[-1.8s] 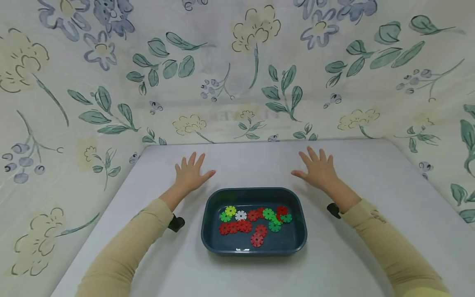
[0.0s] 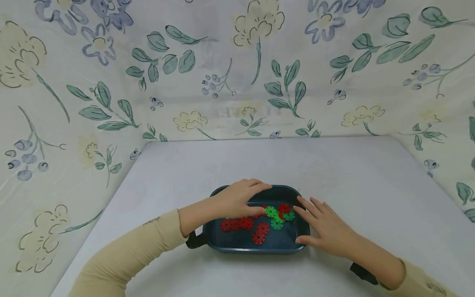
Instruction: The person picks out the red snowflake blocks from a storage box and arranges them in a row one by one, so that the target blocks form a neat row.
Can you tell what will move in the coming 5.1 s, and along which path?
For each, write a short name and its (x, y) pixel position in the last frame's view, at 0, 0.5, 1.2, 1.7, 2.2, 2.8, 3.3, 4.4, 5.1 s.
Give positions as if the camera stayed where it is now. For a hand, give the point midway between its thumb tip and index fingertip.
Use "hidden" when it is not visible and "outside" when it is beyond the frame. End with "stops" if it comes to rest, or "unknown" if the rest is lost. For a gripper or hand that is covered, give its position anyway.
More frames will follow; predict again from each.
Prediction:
red snowflake block: (285, 209) (285, 209) (285, 209) (285, 215) (285, 213) (273, 205) (245, 172) (199, 161) (202, 170)
left hand: (264, 199) (277, 197) (281, 210) (281, 216) (281, 215) (269, 207) (241, 176) (196, 163) (197, 172)

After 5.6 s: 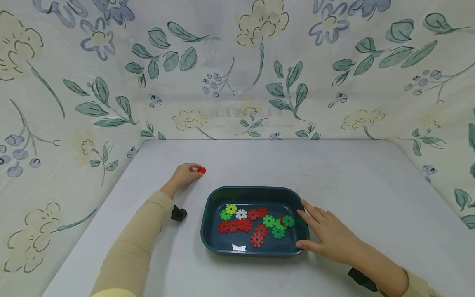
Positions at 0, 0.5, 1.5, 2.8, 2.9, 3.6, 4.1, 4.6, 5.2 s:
left hand: (196, 170) (196, 170) (217, 146) (279, 205) (279, 211) (278, 219) (282, 223) stops

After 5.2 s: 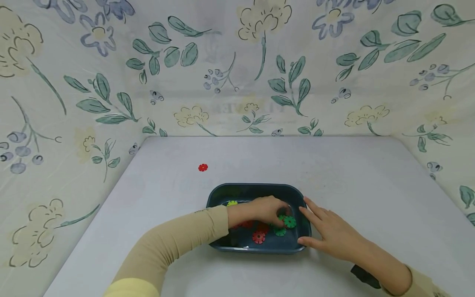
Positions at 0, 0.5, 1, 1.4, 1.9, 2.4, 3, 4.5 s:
red snowflake block: (285, 219) (285, 219) (289, 218) (286, 215) (284, 217) (281, 203) (252, 158) (220, 167)
dark green snowflake block: (290, 222) (286, 215) (283, 213) (281, 209) (276, 207) stops
left hand: (282, 222) (277, 216) (285, 217) (284, 217) (281, 217) (279, 205) (250, 160) (217, 168)

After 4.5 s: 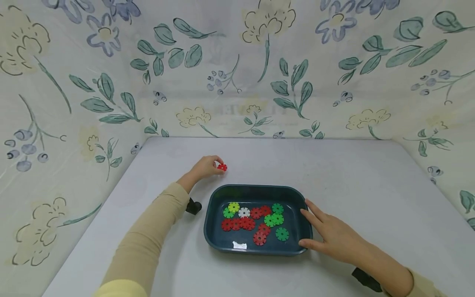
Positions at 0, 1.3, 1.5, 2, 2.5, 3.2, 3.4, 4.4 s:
left hand: (219, 169) (211, 169) (211, 169) (212, 168) (211, 149) (248, 165) (258, 181) (260, 236)

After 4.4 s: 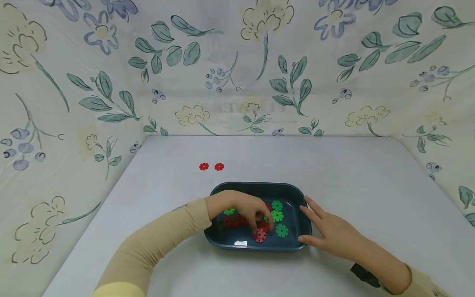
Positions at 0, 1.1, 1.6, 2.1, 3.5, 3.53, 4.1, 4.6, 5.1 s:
red snowflake block: (260, 236) (260, 230) (267, 222) (272, 196) (231, 157) (231, 158) (230, 169) stops
left hand: (260, 233) (257, 230) (263, 224) (266, 194) (226, 155) (226, 156) (225, 167) stops

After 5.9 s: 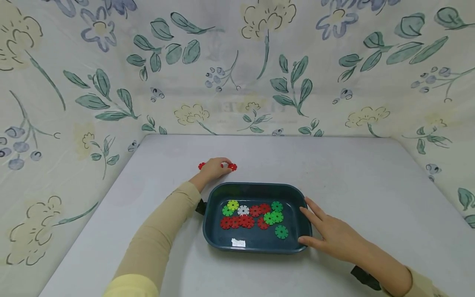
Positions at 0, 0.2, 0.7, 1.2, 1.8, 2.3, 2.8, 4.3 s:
left hand: (227, 167) (226, 162) (224, 143) (242, 166) (257, 198) (257, 218) (258, 223) (261, 225)

